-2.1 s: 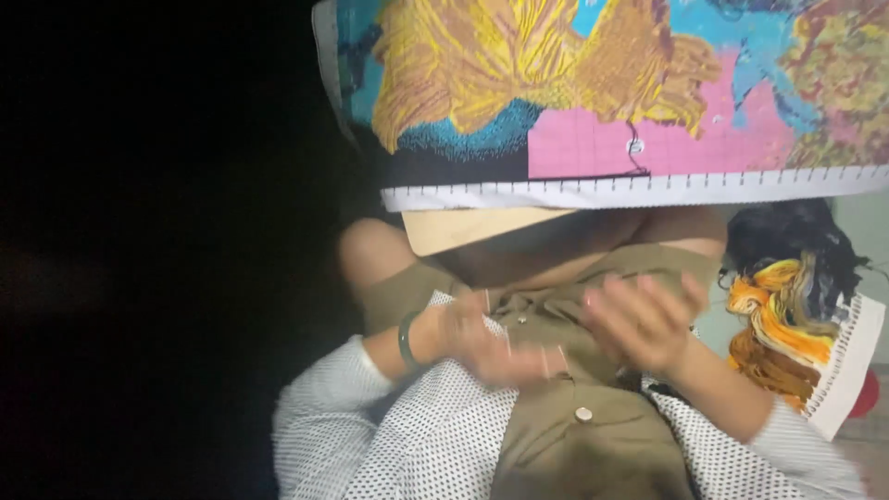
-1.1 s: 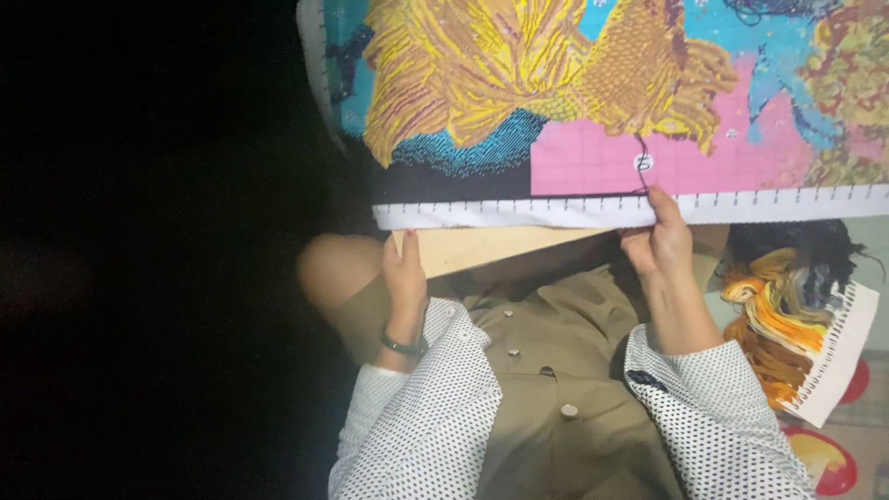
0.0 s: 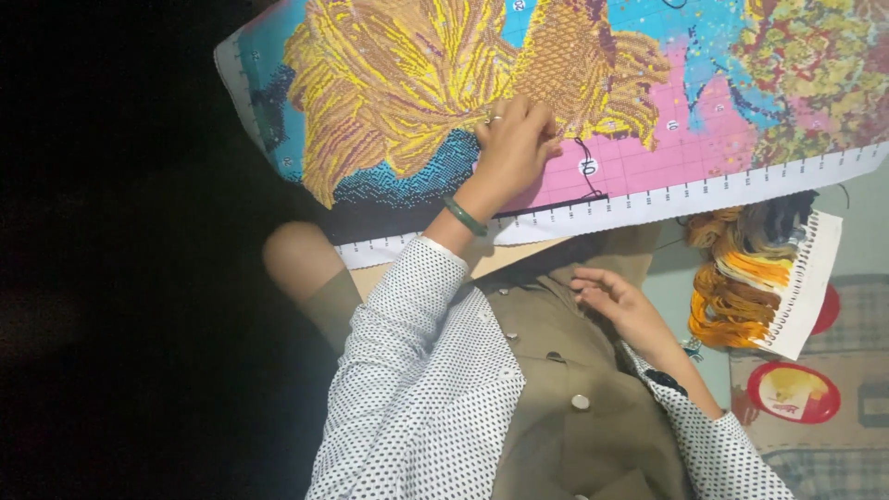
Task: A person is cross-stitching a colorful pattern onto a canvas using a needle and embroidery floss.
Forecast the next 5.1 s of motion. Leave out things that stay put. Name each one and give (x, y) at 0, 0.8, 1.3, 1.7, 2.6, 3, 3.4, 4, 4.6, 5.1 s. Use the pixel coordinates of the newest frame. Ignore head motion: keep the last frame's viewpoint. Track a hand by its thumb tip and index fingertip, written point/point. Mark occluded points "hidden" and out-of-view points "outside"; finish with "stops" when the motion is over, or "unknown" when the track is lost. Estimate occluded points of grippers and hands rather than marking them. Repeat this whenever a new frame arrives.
colorful cross-stitch canvas: (551, 106) (553, 109) (553, 109) (553, 109) (553, 109) (553, 109) (553, 109) (553, 109) (572, 95) (576, 103)
needle with black thread: (579, 142) (576, 141) (587, 151) (586, 169) (584, 196) (633, 159) (643, 144) (614, 148) (613, 238) (605, 210)
left hand: (557, 149)/(545, 138) (561, 154)/(550, 149) (548, 174)/(545, 173) (576, 189)/(568, 169) (575, 204)/(578, 191) (570, 229)/(571, 221) (578, 271)/(580, 257) (564, 254)/(573, 250) (576, 185)/(581, 185) (586, 182)/(589, 179)
right hand: (584, 288)/(578, 270) (579, 159)/(578, 142) (586, 146)/(594, 150) (595, 160)/(613, 116) (581, 203)/(581, 199) (624, 165)/(628, 157) (644, 151)/(651, 151) (612, 154)/(629, 146) (619, 248)/(625, 236) (617, 220)/(621, 211)

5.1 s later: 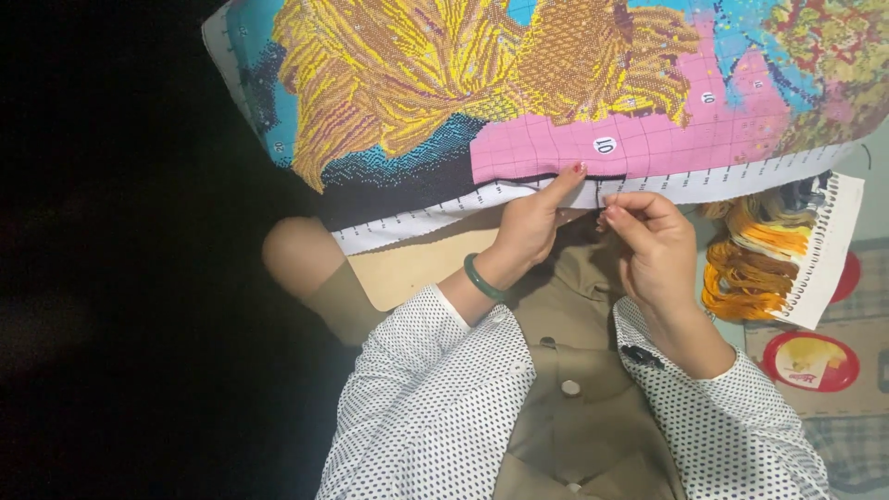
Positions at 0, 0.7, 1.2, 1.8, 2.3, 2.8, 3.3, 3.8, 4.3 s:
colorful cross-stitch canvas: (569, 85) (568, 77) (559, 68) (551, 75) (561, 70) stops
needle with black thread: (601, 203) (585, 197) (571, 183) (547, 221) (585, 184) (586, 174) stops
right hand: (611, 208)/(616, 199) (592, 205)/(596, 191) (572, 204)/(576, 175) (553, 229)/(544, 209) (591, 191)/(591, 174) (589, 182)/(593, 170) stops

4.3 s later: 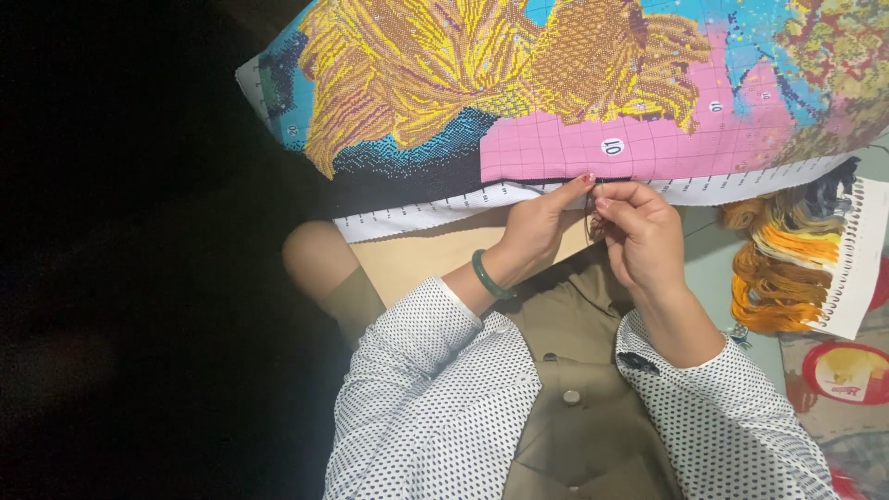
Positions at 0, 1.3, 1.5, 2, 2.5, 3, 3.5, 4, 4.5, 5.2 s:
needle with black thread: (593, 193) (590, 193) (588, 190) (596, 188) (605, 165) (697, 124) (627, 182) (599, 191) stops
left hand: (589, 182)/(590, 172) (596, 169)/(586, 180) (593, 170)/(584, 178) (585, 184)/(584, 182) (572, 192)/(573, 192) (566, 207)/(584, 177) (579, 181)/(581, 177) (586, 179)/(578, 180) (585, 182)/(579, 175) (585, 197)/(581, 175)
right hand: (596, 203)/(601, 191) (592, 194)/(596, 190) (589, 192)/(594, 188) (599, 186)/(630, 176) (609, 153)/(608, 166) (716, 106)/(711, 124) (640, 183)/(638, 183) (597, 199)/(600, 188) stops

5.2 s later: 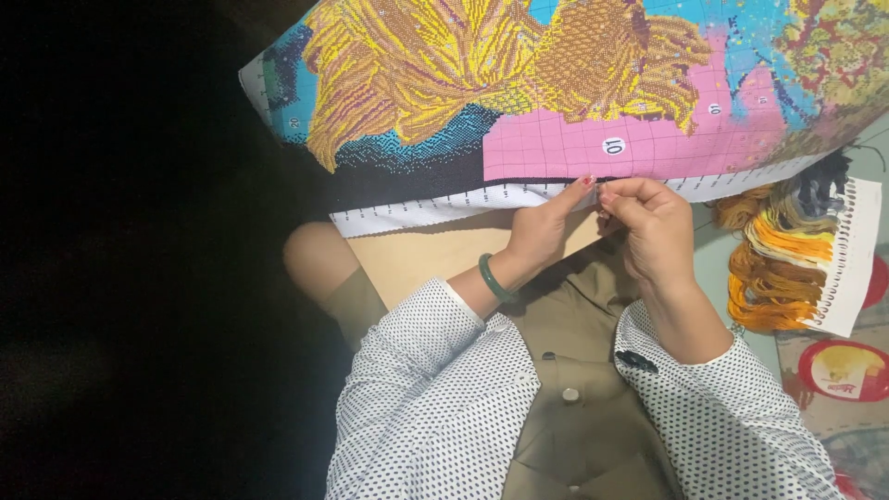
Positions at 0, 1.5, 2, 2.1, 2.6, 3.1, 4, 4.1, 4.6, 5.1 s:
needle with black thread: (600, 190) (598, 187) (600, 185) (600, 186) (596, 187) (630, 162) (561, 247) (579, 232) (600, 195) (601, 190)
left hand: (586, 197)/(582, 175) (593, 185)/(579, 169) (590, 185)/(589, 169) (588, 183)/(591, 170) (584, 190)/(586, 197) (579, 186)/(580, 192) (592, 188)/(590, 183) (591, 183)/(588, 182) (595, 189)/(590, 177) (596, 191)/(592, 175)
right hand: (602, 196)/(606, 187) (600, 190)/(600, 190) (600, 186)/(604, 184) (600, 186)/(603, 184) (600, 184)/(602, 168) (661, 144)/(655, 158) (570, 243)/(563, 247) (592, 226)/(585, 228) (602, 198)/(606, 190) (604, 194)/(607, 189)

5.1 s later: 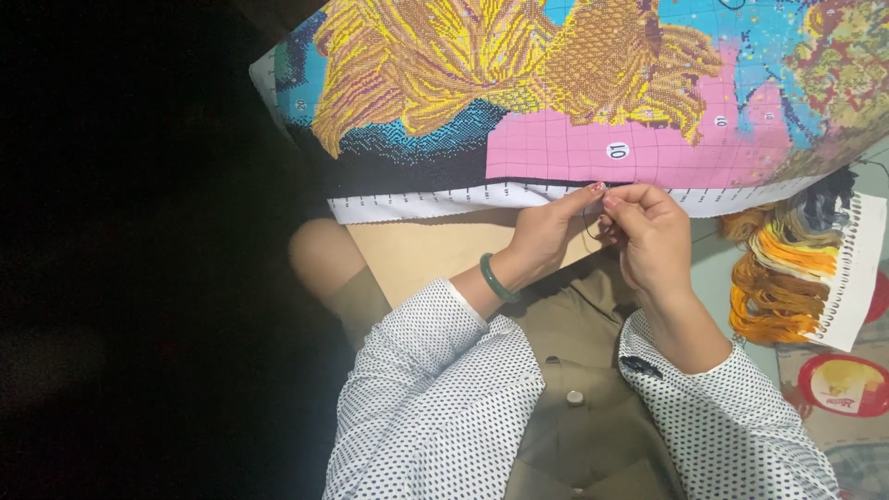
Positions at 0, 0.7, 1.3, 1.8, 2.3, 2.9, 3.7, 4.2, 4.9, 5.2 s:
needle with black thread: (604, 194) (605, 192) (599, 191) (600, 185) (606, 159) (682, 176) (649, 191) (605, 195) stops
left hand: (599, 195)/(597, 179) (601, 196)/(600, 179) (590, 183)/(591, 179) (593, 190)/(593, 178) (584, 184)/(587, 183) (581, 183)/(584, 179) (605, 184)/(600, 185) (594, 187)/(577, 173) (597, 194)/(585, 169) (594, 188)/(587, 166)
right hand: (607, 198)/(610, 193) (608, 196)/(611, 193) (602, 191)/(601, 193) (607, 184)/(620, 163) (640, 153)/(635, 166) (695, 145)/(702, 163) (656, 185)/(664, 183) (605, 198)/(611, 193) stops

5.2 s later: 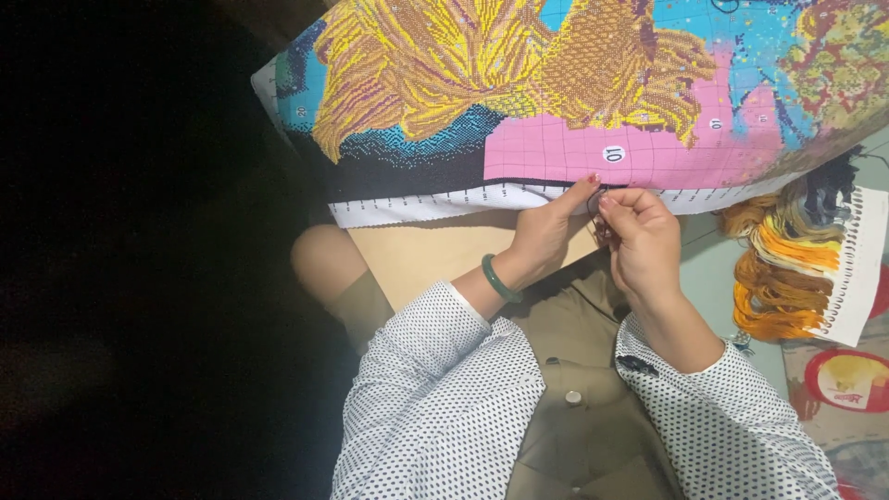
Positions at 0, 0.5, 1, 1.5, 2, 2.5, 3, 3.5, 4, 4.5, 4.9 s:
needle with black thread: (601, 196) (596, 194) (605, 185) (723, 163) (605, 196) (639, 192) (605, 191) (605, 189) (607, 186) (601, 186) (613, 178)
left hand: (594, 191)/(587, 169) (597, 188)/(577, 174) (586, 200)/(585, 182) (592, 181)/(593, 184) (600, 179)/(596, 209) (593, 179)/(596, 175) stops
right hand: (600, 199)/(606, 197) (600, 193)/(601, 197) (611, 177)/(618, 168) (759, 124)/(757, 143) (625, 194)/(613, 201) (647, 190)/(650, 189) (606, 191)/(608, 187) (607, 190)/(610, 185) (606, 189)/(609, 185) (606, 184)/(605, 187) (619, 171)/(648, 158)

